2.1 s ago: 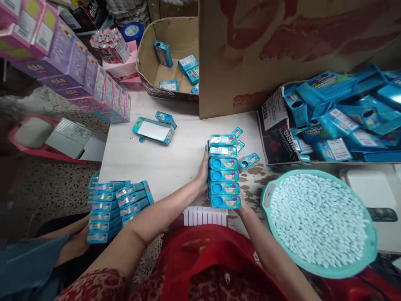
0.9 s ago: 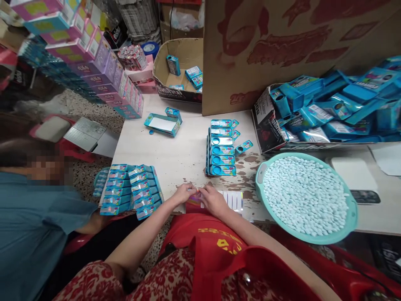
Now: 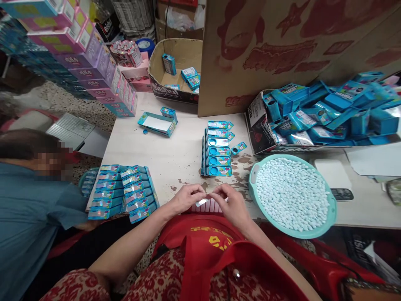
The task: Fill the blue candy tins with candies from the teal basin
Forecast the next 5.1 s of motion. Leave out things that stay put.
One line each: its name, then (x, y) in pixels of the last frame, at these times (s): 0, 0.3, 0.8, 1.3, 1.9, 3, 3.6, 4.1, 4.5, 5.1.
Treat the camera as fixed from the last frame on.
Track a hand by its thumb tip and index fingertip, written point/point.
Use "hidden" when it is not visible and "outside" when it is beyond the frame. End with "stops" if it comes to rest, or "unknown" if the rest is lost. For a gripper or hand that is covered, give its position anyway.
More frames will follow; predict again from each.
small holographic sticker: (202, 201) (212, 176) (213, 177) (215, 169) hidden hidden hidden hidden hidden hidden
small holographic sticker: hidden hidden hidden hidden hidden (189, 201) (209, 172) (214, 160) hidden hidden
left hand: (206, 194)/(205, 196) (202, 169)/(201, 172) (209, 175)/(210, 176) (205, 170)/(204, 165) (188, 196)/(186, 196) (187, 189)/(185, 192) (205, 170)/(205, 169) (208, 161)/(204, 161) (187, 200)/(184, 198) (184, 196)/(182, 200)
right hand: (212, 193)/(214, 197) (221, 178)/(223, 182) (221, 173)/(222, 176) (222, 167)/(233, 162) (198, 195)/(194, 193) (193, 204)/(193, 204) (217, 167)/(219, 170) (222, 158)/(228, 157) (194, 190)/(192, 188) (187, 203)/(183, 197)

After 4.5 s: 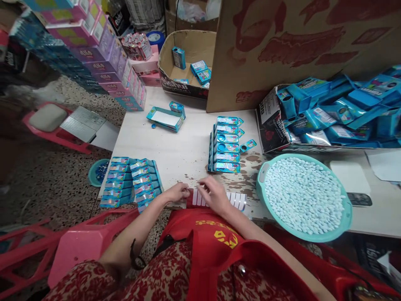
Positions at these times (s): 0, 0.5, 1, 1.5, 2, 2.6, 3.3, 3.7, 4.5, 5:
holographic sticker sheet: (216, 199) (214, 199) (214, 199) (214, 199) (214, 199) (214, 199) (213, 198) (207, 199) (217, 236) (224, 230)
small holographic sticker: hidden (190, 193) (190, 191) (198, 188) (222, 151) (221, 147) hidden hidden hidden hidden
left hand: (194, 195)/(190, 193) (190, 191)/(188, 194) (190, 190)/(188, 193) (195, 183)/(197, 183) (219, 151)/(217, 148) (214, 147)/(211, 141) (200, 195)/(197, 198) (192, 190)/(189, 194) (236, 224)/(233, 215) (204, 217)/(202, 218)
right hand: (202, 185)/(200, 183) (193, 197)/(189, 192) (192, 193)/(191, 193) (203, 186)/(204, 189) (230, 149)/(231, 152) (229, 145)/(237, 143) (236, 194)/(240, 187) (227, 202)/(232, 195) (239, 227)/(234, 220) (235, 214)/(235, 216)

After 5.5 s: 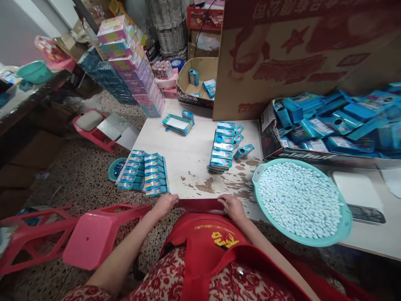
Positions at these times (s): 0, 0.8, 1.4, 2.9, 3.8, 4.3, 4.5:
holographic sticker sheet: (199, 205) (201, 193) (200, 190) (200, 187) (199, 189) (202, 177) (202, 177)
small holographic sticker: hidden hidden (222, 191) (223, 137) hidden hidden hidden
small holographic sticker: hidden hidden hidden hidden hidden (222, 173) (220, 153)
left hand: (177, 200)/(178, 202) (217, 189)/(218, 192) (219, 185)/(220, 186) (206, 157)/(211, 151) (213, 187)/(214, 189) (222, 178)/(220, 184) (216, 157)/(217, 160)
right hand: (219, 199)/(217, 200) (226, 190)/(222, 187) (226, 195)/(226, 198) (229, 135)/(237, 135) (218, 194)/(217, 192) (226, 169)/(229, 174) (227, 149)/(230, 153)

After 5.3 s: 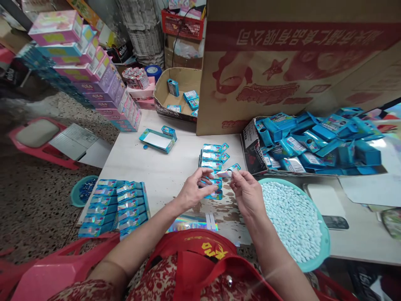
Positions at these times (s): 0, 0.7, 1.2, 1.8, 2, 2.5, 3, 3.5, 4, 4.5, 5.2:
small holographic sticker: (223, 174) (221, 180) (239, 181) (232, 182) (232, 182) (230, 180) (226, 182) (232, 182) (218, 176) (211, 169) (208, 154)
left hand: (217, 187)/(213, 173) (213, 183)/(211, 184) (210, 173)/(215, 173) (229, 190)/(226, 185) (228, 190)/(224, 186) (225, 185)/(223, 187) (215, 185)/(216, 184) (209, 168)/(217, 164) (218, 175)/(214, 177) (208, 165)/(208, 165) (203, 152)/(201, 154)
right hand: (233, 172)/(236, 175) (229, 177)/(232, 181) (247, 177)/(249, 183) (241, 178)/(245, 183) (241, 178)/(243, 181) (239, 178)/(241, 180) (236, 182)/(240, 186) (245, 180)/(249, 183) (246, 174)/(243, 171) (217, 164)/(218, 171) (214, 152)/(215, 157)

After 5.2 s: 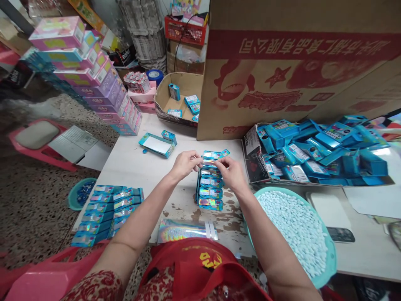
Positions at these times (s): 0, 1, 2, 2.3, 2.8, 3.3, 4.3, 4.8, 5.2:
tray of blue candy tins: (211, 181) (190, 183) (169, 182) stops
tray of blue candy tins: hidden (207, 178) (207, 178) (207, 178) (207, 178) (207, 178) (214, 204) (213, 205) (199, 199)
small holographic sticker: hidden hidden (200, 202) (202, 202) (216, 203) (217, 211) (229, 179) (229, 205) (203, 184)
left hand: (204, 160)/(202, 162) (177, 168)/(186, 164) (198, 203)/(196, 202) (197, 200)/(199, 199) (200, 188)/(196, 180) (206, 147)/(207, 157) (196, 215)/(194, 214) (216, 188)/(218, 195) (199, 190)/(197, 186)
right hand: (215, 160)/(215, 165) (204, 171)/(205, 173) (202, 201)/(205, 205) (208, 201)/(208, 205) (220, 204)/(221, 208) (224, 210)/(223, 215) (233, 177)/(233, 179) (234, 207)/(232, 210) (207, 185)/(207, 187)

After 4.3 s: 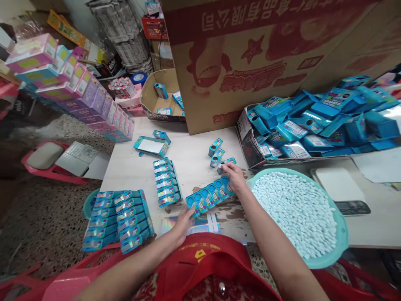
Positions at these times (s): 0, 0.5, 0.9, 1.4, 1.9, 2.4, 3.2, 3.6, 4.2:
tray of blue candy tins: (211, 196) (210, 197) (196, 193) (202, 181) stops
small holographic sticker: (221, 168) (223, 195) (195, 177) (210, 179) (198, 197) (199, 202) (200, 200) hidden hidden
left hand: (194, 209)/(194, 209) (210, 179)/(214, 187) (193, 185)/(194, 181) (190, 176)/(191, 169) (194, 199)/(195, 201) (191, 201)/(194, 204) (192, 207)/(197, 196) (198, 219)/(197, 215) (197, 217)/(199, 220)
right hand: (224, 166)/(225, 168) (228, 195)/(228, 198) (198, 178)/(200, 180) (213, 181)/(216, 184) (202, 196)/(205, 200) (203, 199)/(203, 203) (206, 197)/(215, 195) (214, 203)/(216, 202) (208, 224)/(203, 220)

